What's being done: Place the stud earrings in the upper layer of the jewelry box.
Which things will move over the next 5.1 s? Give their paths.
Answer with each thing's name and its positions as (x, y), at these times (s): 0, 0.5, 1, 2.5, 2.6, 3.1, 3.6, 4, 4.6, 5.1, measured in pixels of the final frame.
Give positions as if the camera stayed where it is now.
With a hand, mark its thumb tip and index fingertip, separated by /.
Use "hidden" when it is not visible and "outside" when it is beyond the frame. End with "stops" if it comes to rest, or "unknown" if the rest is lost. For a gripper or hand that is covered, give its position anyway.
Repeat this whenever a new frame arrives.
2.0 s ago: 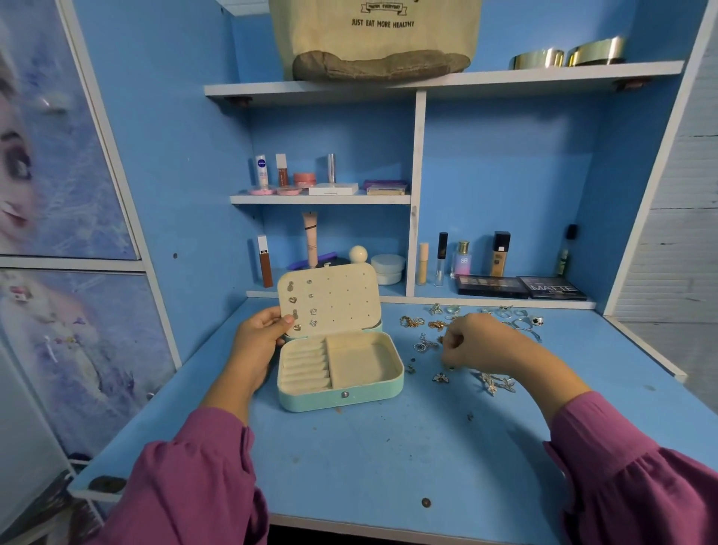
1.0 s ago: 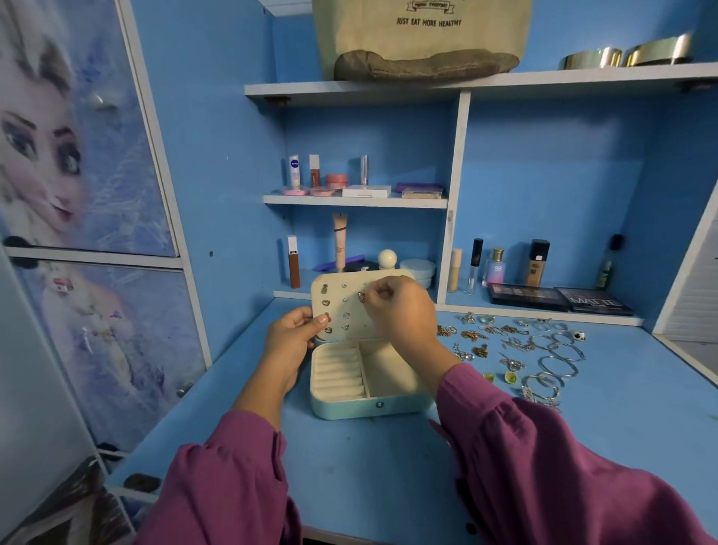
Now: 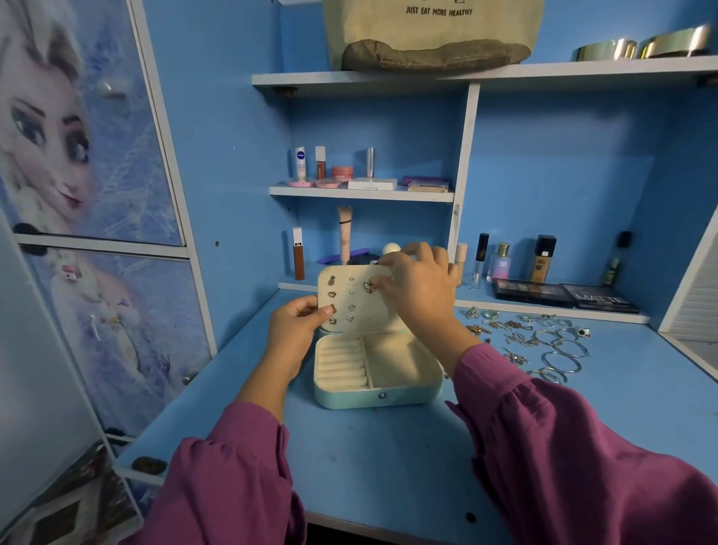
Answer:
mint jewelry box with cream earring flap: (370, 337) (382, 348) (382, 356) stops
left hand: (330, 307)/(332, 298) (354, 287)/(346, 263) (370, 337)/(369, 325) (366, 356)/(370, 344) (366, 356)/(370, 344) (366, 354)/(371, 342) (367, 355)/(370, 339) (366, 356)/(369, 339) (358, 356)/(368, 340) (358, 356)/(368, 340)
right hand: (374, 271)/(383, 253) (382, 297)/(388, 292) (407, 344)/(393, 336) (455, 351)/(458, 362) (462, 344)/(461, 353) (390, 332)/(384, 326) (381, 342)/(372, 337) (383, 335)/(374, 338) (385, 337)/(373, 337) (383, 342)/(379, 342)

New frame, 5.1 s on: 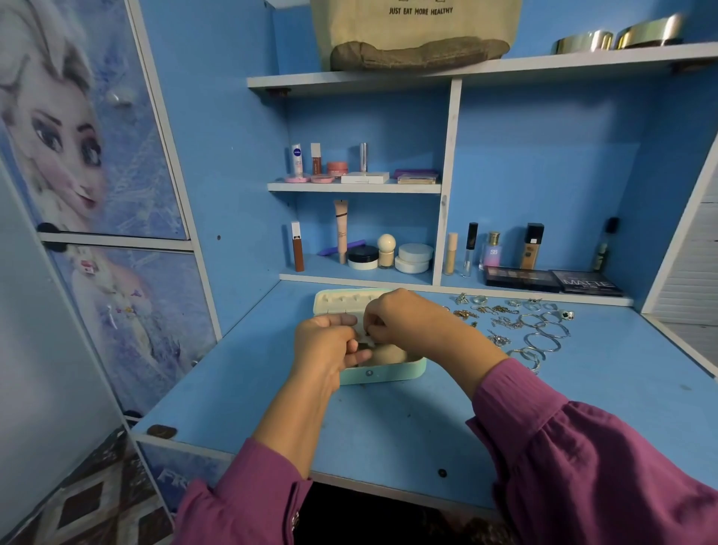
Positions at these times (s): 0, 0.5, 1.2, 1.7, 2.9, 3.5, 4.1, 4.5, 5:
mint jewelry box with cream earring flap: (368, 338) (369, 335) (365, 331) (363, 323) stops
butterfly stud earring: (460, 363) (460, 363) (460, 363) (460, 363) (460, 363) (448, 355) (430, 315) (391, 284) (381, 277)
left hand: (347, 338)/(356, 322) (358, 332)/(357, 319) (301, 275)/(318, 282) (313, 295)/(315, 290) (314, 301)/(312, 288) stops
right hand: (370, 324)/(368, 325) (382, 317)/(372, 318) (422, 306)/(412, 294) (438, 306)/(433, 299) (452, 346)/(448, 345) (446, 353)/(443, 353) (433, 302)/(434, 312) (391, 274)/(389, 283) (382, 268)/(380, 273)

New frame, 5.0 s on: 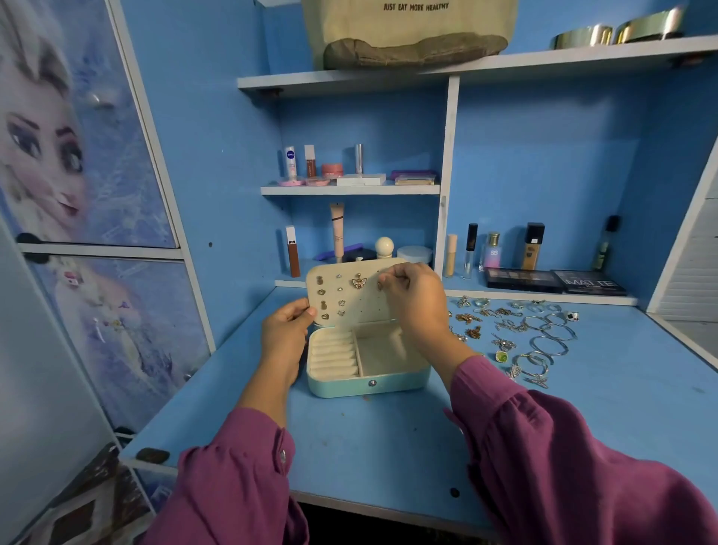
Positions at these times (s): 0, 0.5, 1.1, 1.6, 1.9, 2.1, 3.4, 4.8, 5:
mint jewelry box with cream earring flap: (363, 328) (363, 328) (364, 328) (365, 334) (366, 341) (366, 344) (358, 331) stops
left hand: (312, 309)/(311, 297) (312, 309)/(312, 296) (311, 309)/(312, 297) (313, 314)/(316, 301) (305, 324)/(314, 315) (311, 316)/(316, 320) (422, 359)/(422, 367) (441, 369)/(441, 363) (438, 363)/(435, 362)
right hand: (382, 273)/(380, 278) (381, 270)/(384, 272) (377, 273)/(390, 260) (400, 267)/(397, 276) (404, 294)/(398, 298) (404, 309)/(396, 308) (399, 311)/(408, 308) stops

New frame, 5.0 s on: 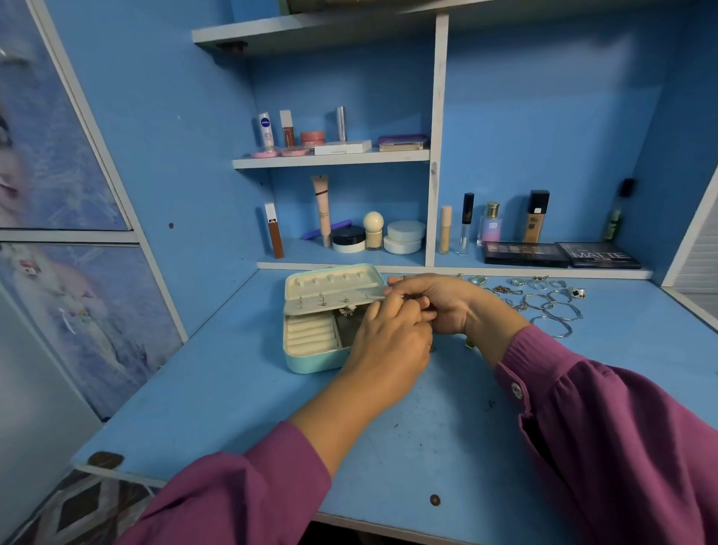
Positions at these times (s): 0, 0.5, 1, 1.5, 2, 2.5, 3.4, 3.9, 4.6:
mint jewelry box with cream earring flap: (335, 317) (364, 323) (355, 323) (355, 323) (353, 324) (353, 324) (351, 324) (345, 317) (340, 302)
left hand: (426, 349)/(423, 349) (359, 272)/(359, 281) (365, 277)/(367, 282) (366, 281)/(369, 287) (369, 288)/(371, 299) (368, 297)/(371, 302) (369, 295)/(371, 301) (289, 255)/(309, 244) (287, 286)/(291, 281)
right hand: (384, 294)/(398, 290) (385, 293)/(389, 291) (387, 296)/(392, 291) (387, 299)/(396, 291) (387, 303)/(396, 291) (388, 304)/(397, 291) (388, 307)/(400, 290) (387, 265)/(378, 279) (385, 290)/(389, 288)

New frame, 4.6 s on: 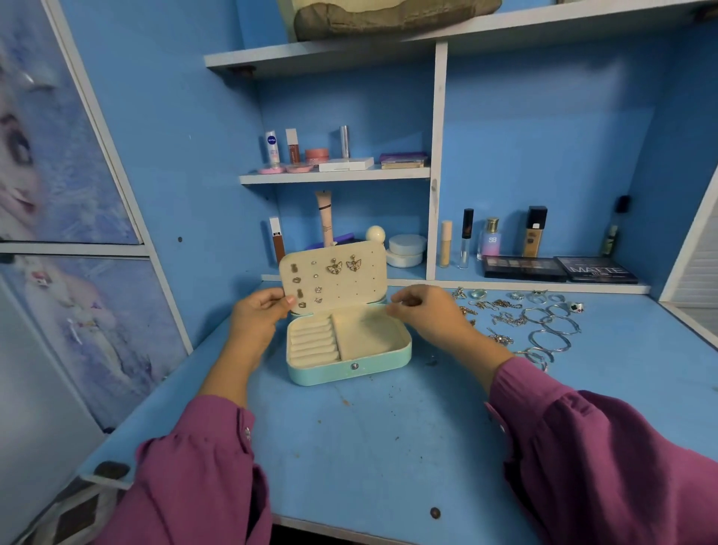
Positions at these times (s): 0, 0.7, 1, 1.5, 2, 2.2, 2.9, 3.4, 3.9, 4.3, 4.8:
green gem earring: hidden (496, 354) (496, 354) (483, 350) (470, 346) stops
small silver stud earring: hidden hidden hidden hidden hidden (508, 376) (508, 376) (491, 363) (466, 331) (411, 307) (378, 265)
left hand: (291, 298)/(295, 294) (301, 312)/(306, 306) stops
right hand: (386, 303)/(390, 301) (437, 323)/(433, 321) (478, 350)/(473, 343) (470, 349)/(461, 341) (475, 337)/(476, 337) (491, 339)/(489, 341) (530, 389)/(520, 379) (492, 365)/(487, 353) (489, 340)/(477, 339) (421, 316)/(412, 309) (387, 268)/(383, 265)

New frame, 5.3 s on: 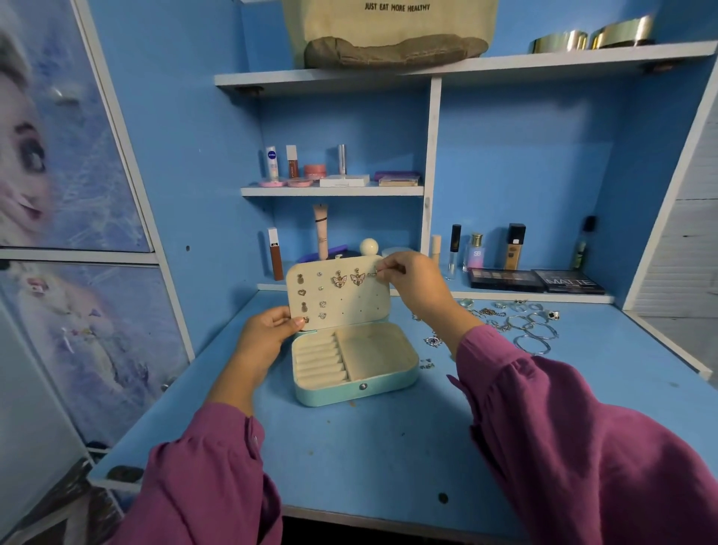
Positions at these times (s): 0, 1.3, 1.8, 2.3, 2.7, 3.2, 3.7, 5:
mint jewelry box with cream earring flap: (348, 328) (345, 338) (346, 342) (383, 343) (343, 340) (344, 340) (381, 355) (362, 349)
small silver stud earring: (374, 273) (385, 292) hidden hidden hidden hidden hidden hidden
left hand: (302, 322)/(308, 314) (302, 322)/(306, 314) (299, 329)/(305, 315) (374, 306)/(375, 310) (415, 365)/(408, 369) (421, 369)/(414, 374) (394, 311)/(398, 316) (383, 313)/(391, 319)
right hand: (380, 271)/(376, 271) (393, 283)/(390, 289) (396, 311)/(395, 309) (398, 310)/(394, 309) (397, 303)/(396, 301) (397, 304)/(395, 304) (398, 327)/(394, 322) (399, 325)/(397, 318)

